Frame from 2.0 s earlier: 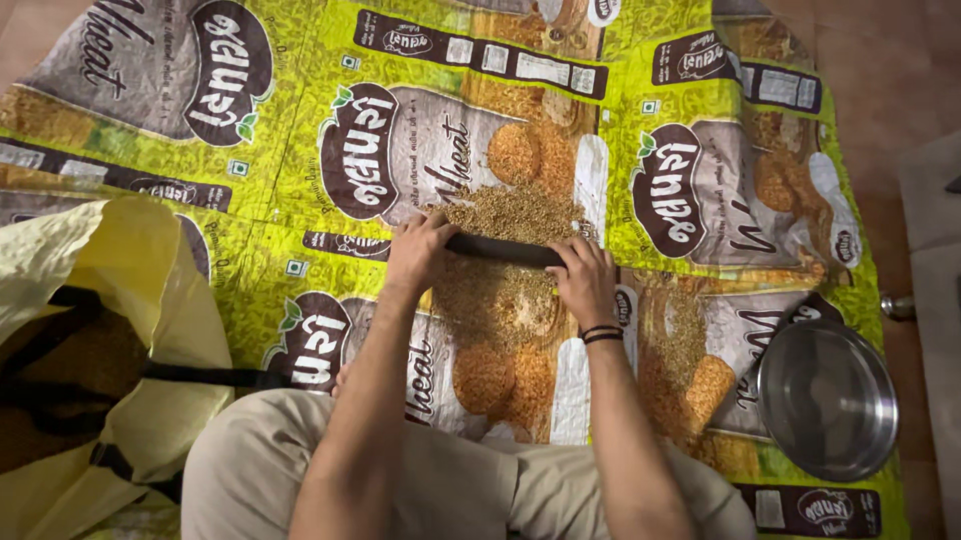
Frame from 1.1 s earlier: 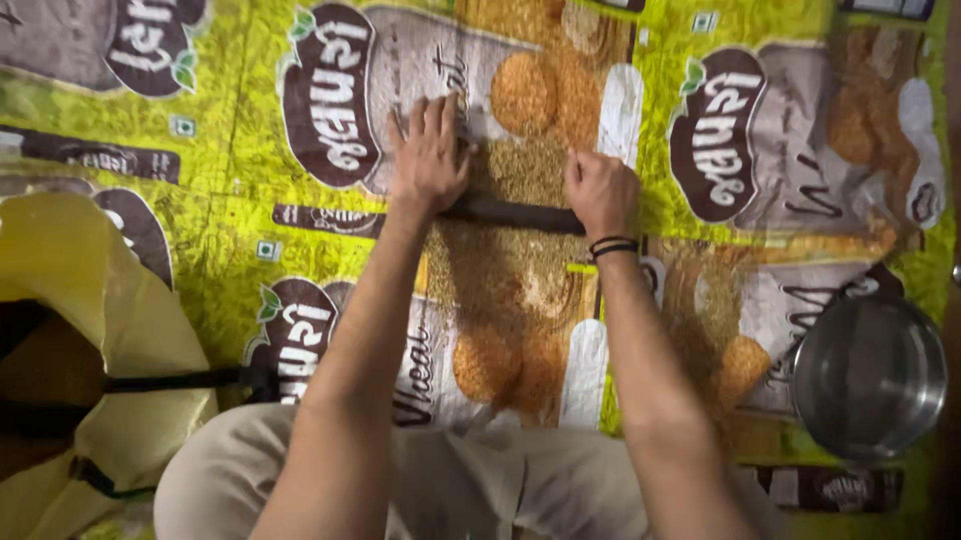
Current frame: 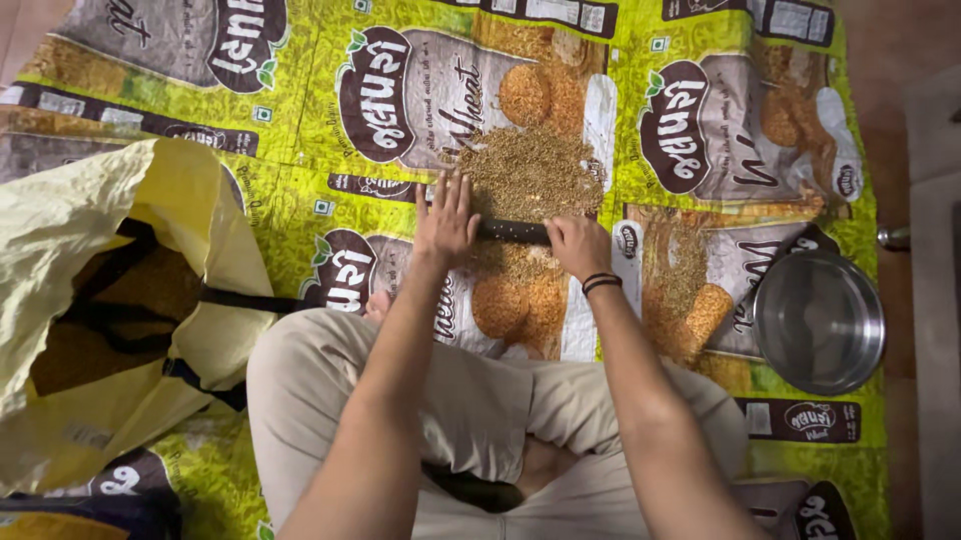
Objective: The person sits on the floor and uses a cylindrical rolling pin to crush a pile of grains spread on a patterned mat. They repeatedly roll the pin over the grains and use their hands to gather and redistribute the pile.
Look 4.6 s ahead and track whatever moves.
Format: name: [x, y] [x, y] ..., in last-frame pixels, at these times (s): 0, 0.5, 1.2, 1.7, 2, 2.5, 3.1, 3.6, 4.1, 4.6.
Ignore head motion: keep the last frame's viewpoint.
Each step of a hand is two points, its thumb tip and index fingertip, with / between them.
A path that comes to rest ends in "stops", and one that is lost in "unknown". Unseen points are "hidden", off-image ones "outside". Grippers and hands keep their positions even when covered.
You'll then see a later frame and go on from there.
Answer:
dark cylindrical rolling pin: [510, 231] [517, 244] [516, 234] [517, 211] [520, 192] [518, 206] [522, 239] [519, 250] [519, 210] [522, 160]
left hand: [477, 216]/[464, 176] [490, 254]/[462, 196] [501, 231]/[467, 180] [492, 173]/[465, 135] [503, 146]/[476, 101] [505, 163]/[474, 116] [498, 239]/[467, 191] [496, 243]/[464, 196] [499, 179]/[487, 145] [511, 115]/[498, 76]
right hand: [546, 220]/[559, 234] [571, 226]/[575, 234] [563, 202]/[570, 222] [567, 149]/[570, 175] [563, 117]/[563, 131] [549, 132]/[557, 149] [549, 209]/[558, 228] [550, 224]/[560, 246] [561, 160]/[563, 183] [550, 89]/[558, 107]

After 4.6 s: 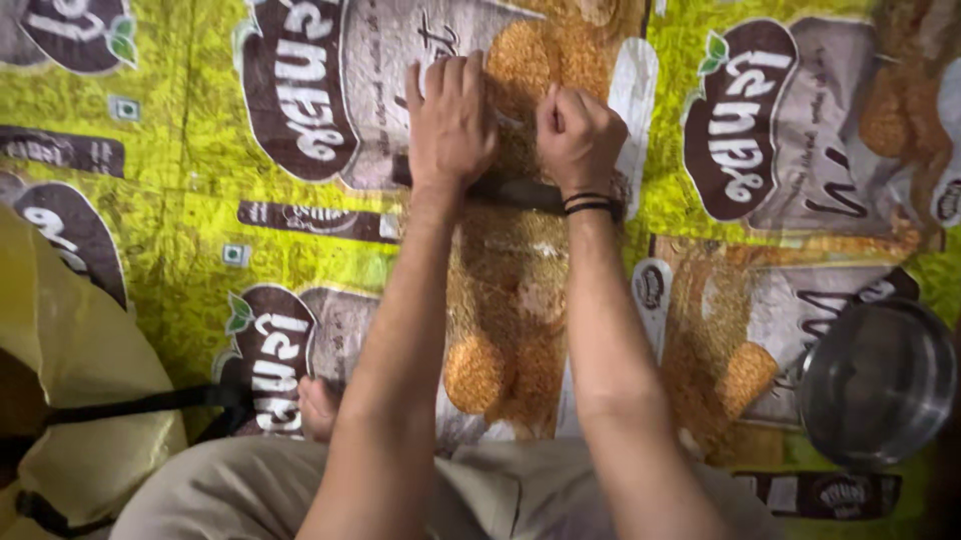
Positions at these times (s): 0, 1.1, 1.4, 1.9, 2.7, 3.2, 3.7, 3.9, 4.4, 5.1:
dark cylindrical rolling pin: [508, 191] [513, 292] [513, 302] [509, 246] [514, 202] [509, 272] [513, 284] [519, 275] [520, 178] [524, 224]
left hand: [493, 117]/[472, 55] [485, 271]/[453, 219] [481, 290]/[449, 235] [483, 192]/[461, 135] [510, 121]/[485, 59] [497, 255]/[463, 200] [500, 267]/[470, 211] [506, 231]/[492, 176] [494, 107]/[484, 54] [519, 187]/[497, 133]
right hand: [553, 88]/[562, 119] [545, 260]/[557, 280] [546, 281]/[559, 295] [552, 181]/[554, 208] [537, 100]/[544, 121] [534, 248]/[542, 267] [538, 263]/[552, 278] [551, 241]/[557, 257] [567, 75]/[569, 96] [556, 179]/[559, 201]

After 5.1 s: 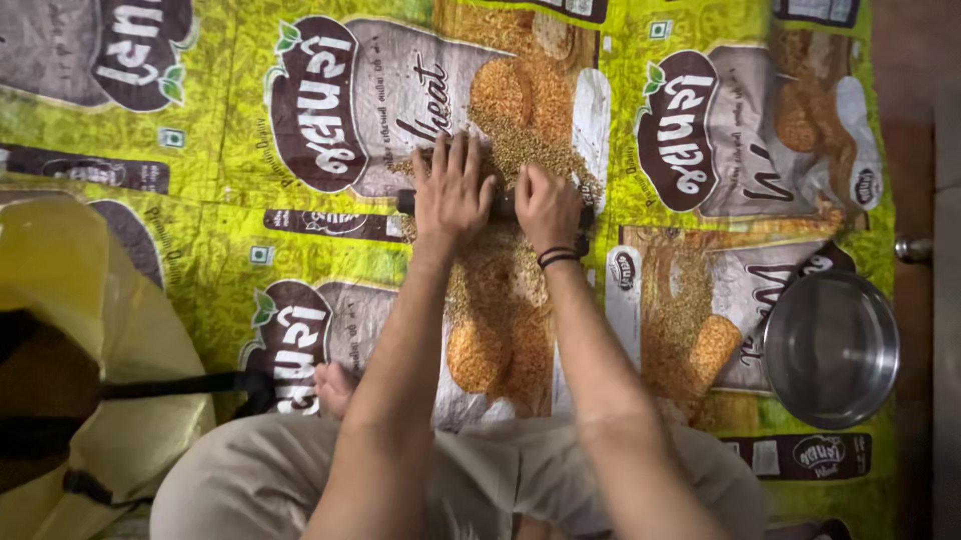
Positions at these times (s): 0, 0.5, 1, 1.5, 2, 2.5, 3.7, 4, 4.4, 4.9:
dark cylindrical rolling pin: [497, 208] [487, 200] [494, 188] [495, 211] [500, 182] [501, 191] [499, 151] [500, 165] [500, 172] [496, 163]
left hand: [491, 176]/[470, 130] [490, 175]/[463, 125] [496, 140]/[465, 84] [497, 202]/[470, 153] [499, 132]/[476, 81] [506, 168]/[485, 117] [504, 82]/[474, 34] [503, 96]/[472, 44] [505, 141]/[474, 88] [491, 99]/[457, 51]
right hand: [523, 168]/[527, 187] [510, 170]/[518, 184] [520, 131]/[524, 142] [521, 193]/[526, 202] [529, 107]/[548, 93] [539, 149]/[554, 121] [533, 72]/[547, 33] [523, 83]/[549, 41] [542, 118]/[545, 92] [533, 82]/[550, 43]

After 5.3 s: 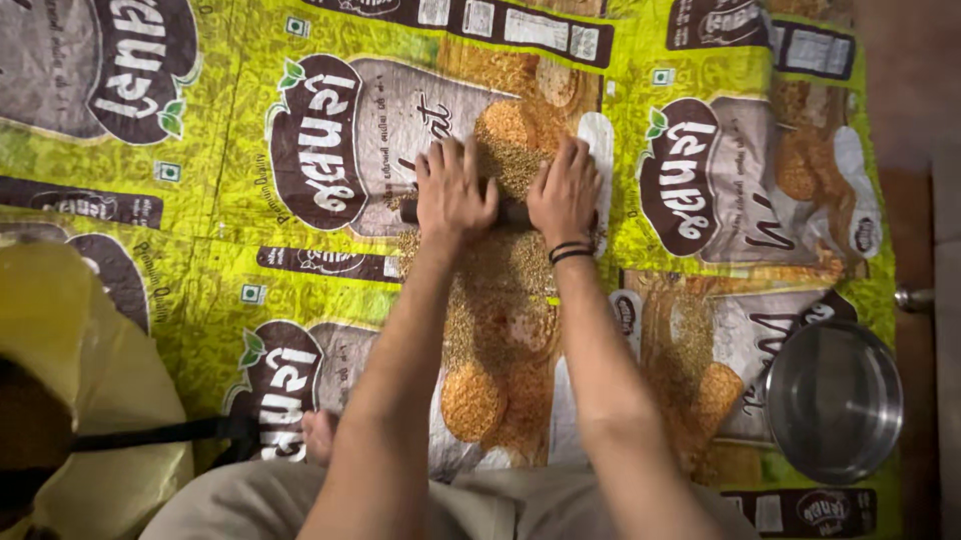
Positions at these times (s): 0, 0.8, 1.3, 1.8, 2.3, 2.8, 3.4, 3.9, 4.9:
dark cylindrical rolling pin: [500, 213] [492, 224] [491, 184] [496, 217] [495, 203] [487, 253] [486, 330] [487, 254] [501, 301]
left hand: [490, 180]/[461, 131] [484, 197]/[466, 147] [487, 127]/[459, 66] [489, 189]/[464, 139] [493, 176]/[463, 122] [476, 268]/[447, 208] [434, 301]/[425, 261] [441, 168]/[447, 138] [455, 251]/[446, 223]
right hand: [545, 164]/[565, 131] [534, 199]/[536, 161] [542, 121]/[555, 86] [534, 186]/[540, 147] [518, 163]/[542, 127] [507, 246]/[541, 206] [541, 305]/[554, 281] [558, 187]/[547, 186] [566, 268]/[555, 272]

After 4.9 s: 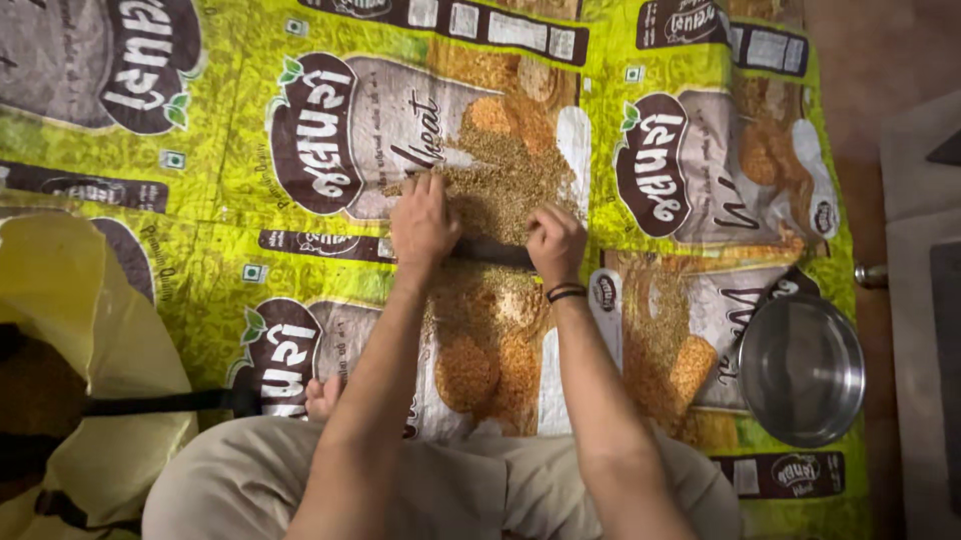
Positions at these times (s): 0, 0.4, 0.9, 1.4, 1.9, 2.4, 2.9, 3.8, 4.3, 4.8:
dark cylindrical rolling pin: [491, 252] [488, 227] [480, 188] [488, 196] [485, 201] [482, 206] [500, 181] [490, 203] [480, 215] [487, 261]
left hand: [449, 210]/[441, 185] [463, 203]/[462, 174] [454, 127]/[450, 94] [471, 173]/[451, 123] [468, 170]/[456, 128] [472, 147]/[464, 100] [492, 155]/[473, 111] [487, 173]/[476, 120] [481, 208]/[465, 164] [463, 237]/[459, 201]
right hand: [545, 220]/[536, 223] [524, 200]/[521, 178] [516, 136]/[514, 137] [514, 178]/[519, 189] [510, 174]/[513, 194] [510, 148]/[513, 160] [515, 155]/[519, 165] [529, 166]/[532, 180] [525, 212]/[529, 220] [541, 233]/[541, 244]

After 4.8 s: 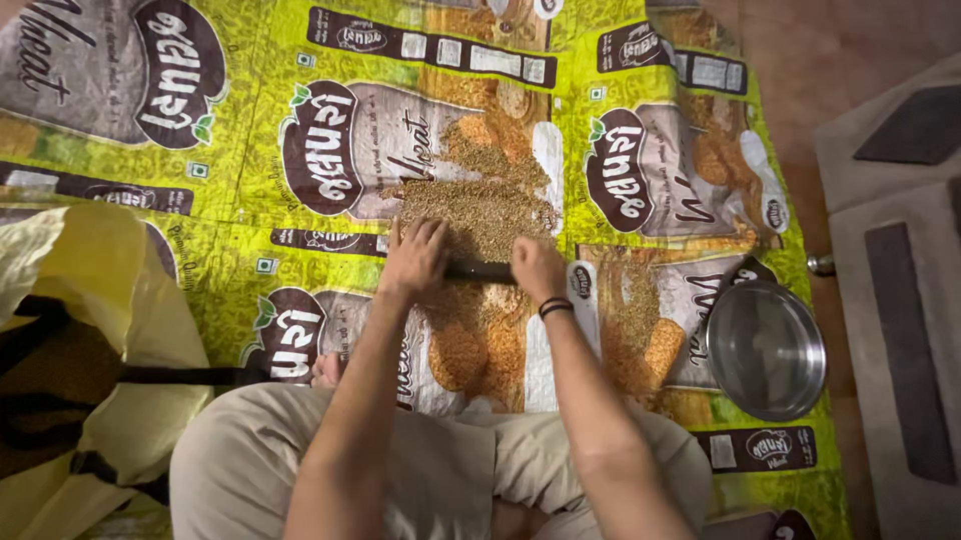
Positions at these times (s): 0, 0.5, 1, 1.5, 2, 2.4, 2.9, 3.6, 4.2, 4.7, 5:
dark cylindrical rolling pin: [473, 270] [476, 248] [472, 259] [472, 233] [474, 237] [476, 231] [474, 228] [475, 204] [483, 241] [472, 197] [477, 228]
left hand: [450, 248]/[446, 217] [445, 201]/[431, 167] [452, 231]/[439, 196] [445, 196]/[436, 163] [459, 192]/[432, 158] [456, 180]/[438, 159] [448, 180]/[422, 150] [446, 131]/[427, 110] [459, 214]/[438, 183] [447, 152]/[428, 126] [455, 216]/[442, 182]
right hand: [520, 244]/[521, 255] [531, 225]/[530, 238] [522, 234]/[522, 251] [523, 185]/[522, 206] [520, 194]/[521, 213] [522, 190]/[522, 207] [519, 183]/[518, 199] [514, 140]/[517, 152] [525, 223]/[522, 232] [512, 149]/[513, 156] [514, 229]/[509, 211]

